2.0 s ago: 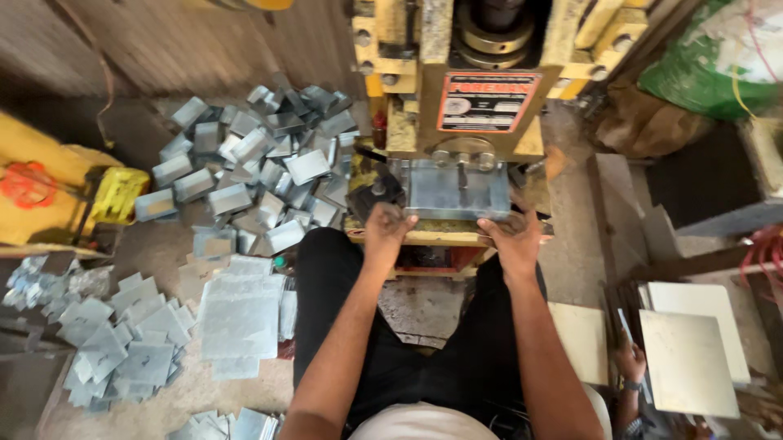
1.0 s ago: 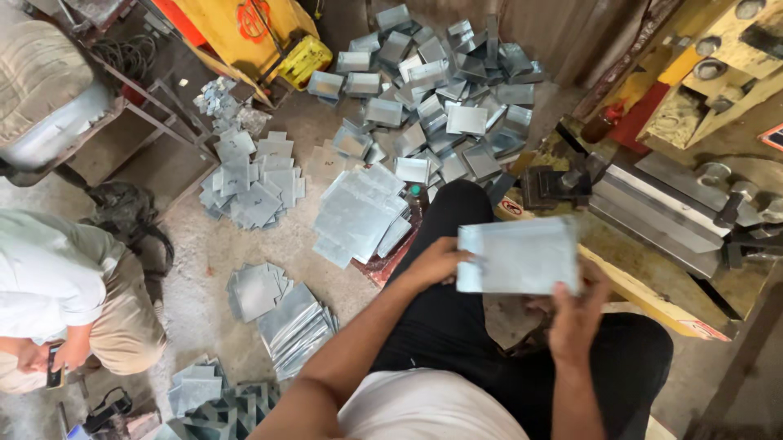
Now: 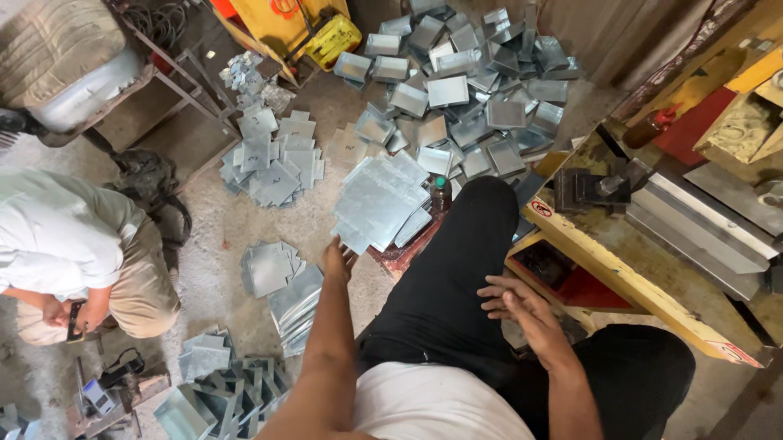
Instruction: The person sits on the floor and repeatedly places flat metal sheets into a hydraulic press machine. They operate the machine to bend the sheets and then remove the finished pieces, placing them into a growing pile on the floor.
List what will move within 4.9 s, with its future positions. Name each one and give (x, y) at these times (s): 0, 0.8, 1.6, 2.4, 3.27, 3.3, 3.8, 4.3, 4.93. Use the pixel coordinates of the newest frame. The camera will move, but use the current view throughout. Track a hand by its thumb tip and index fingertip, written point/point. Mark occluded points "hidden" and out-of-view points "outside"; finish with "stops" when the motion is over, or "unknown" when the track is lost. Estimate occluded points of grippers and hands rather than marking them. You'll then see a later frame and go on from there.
galvanized metal sheet: (378, 202) (410, 149) (641, 276) (686, 275) (722, 278) (724, 277) (733, 318) (687, 298) (676, 281)
left hand: (336, 228)/(343, 231) (393, 208)/(374, 181) (567, 272)/(569, 279) (616, 263)/(623, 264) (600, 233)/(620, 252) (600, 232)/(621, 252) (631, 301)/(650, 291) (613, 277)/(615, 268) (605, 272)/(612, 259)
right hand: (507, 291)/(489, 281) (527, 293)/(519, 274) (669, 360)/(667, 337) (720, 358)/(734, 337) outside outside (724, 384)/(708, 344) (743, 388)/(730, 366) (720, 358)/(703, 338)

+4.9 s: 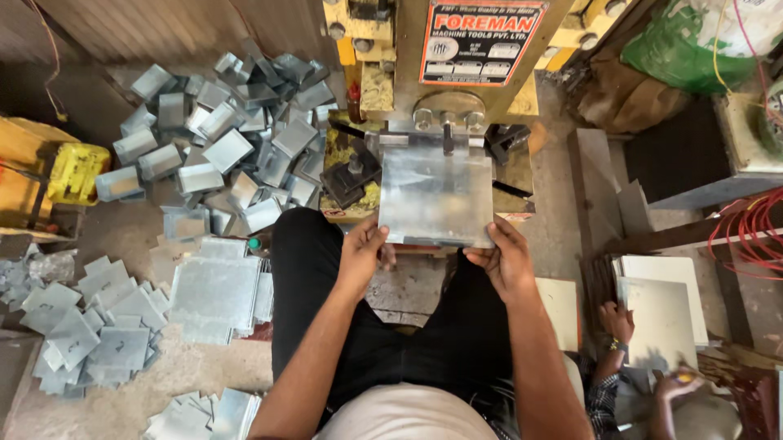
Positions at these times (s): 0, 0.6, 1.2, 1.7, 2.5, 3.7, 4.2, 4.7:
galvanized metal sheet: (436, 196) (434, 182) (431, 171) (464, 188) (435, 176) (443, 182) (441, 167) (441, 164)
left hand: (386, 227)/(389, 212) (381, 213)/(388, 198) (365, 200)/(398, 192) (410, 224)/(412, 210) (409, 242)/(415, 240) (393, 213)/(391, 189) (395, 200)/(386, 174) (400, 194)/(378, 189)
right hand: (494, 225)/(482, 217) (507, 209)/(484, 203) (489, 170)/(483, 177) (466, 225)/(484, 204) (442, 219)/(435, 222) (463, 220)/(509, 199) (463, 203)/(491, 184) (459, 203)/(498, 179)

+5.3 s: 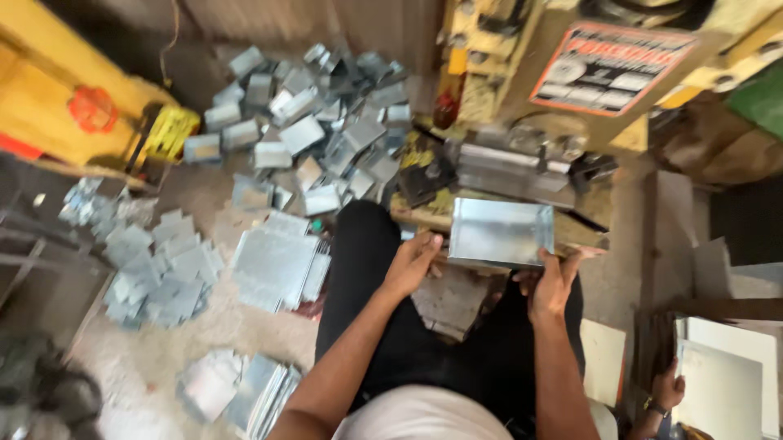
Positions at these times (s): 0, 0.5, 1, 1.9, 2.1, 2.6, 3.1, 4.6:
galvanized metal sheet: (500, 232) (333, 149) hidden hidden hidden hidden hidden hidden
galvanized metal sheet: (273, 262) (273, 262) (274, 257) (267, 270) (268, 270) (257, 277) (299, 207) (516, 205)
left hand: (442, 243)/(444, 251) (326, 209)/(343, 211) (290, 293)/(240, 275) (263, 309)/(211, 307) (250, 310)/(234, 320) (230, 300)/(236, 307) (261, 267)/(254, 243) (454, 221)/(465, 221)
right hand: (551, 250)/(571, 240) (431, 274)/(419, 254) (427, 280)/(419, 267) (422, 286)/(416, 272) (422, 286)/(416, 274) (429, 287)/(423, 276) (426, 299)/(419, 284) (558, 255)/(569, 232)

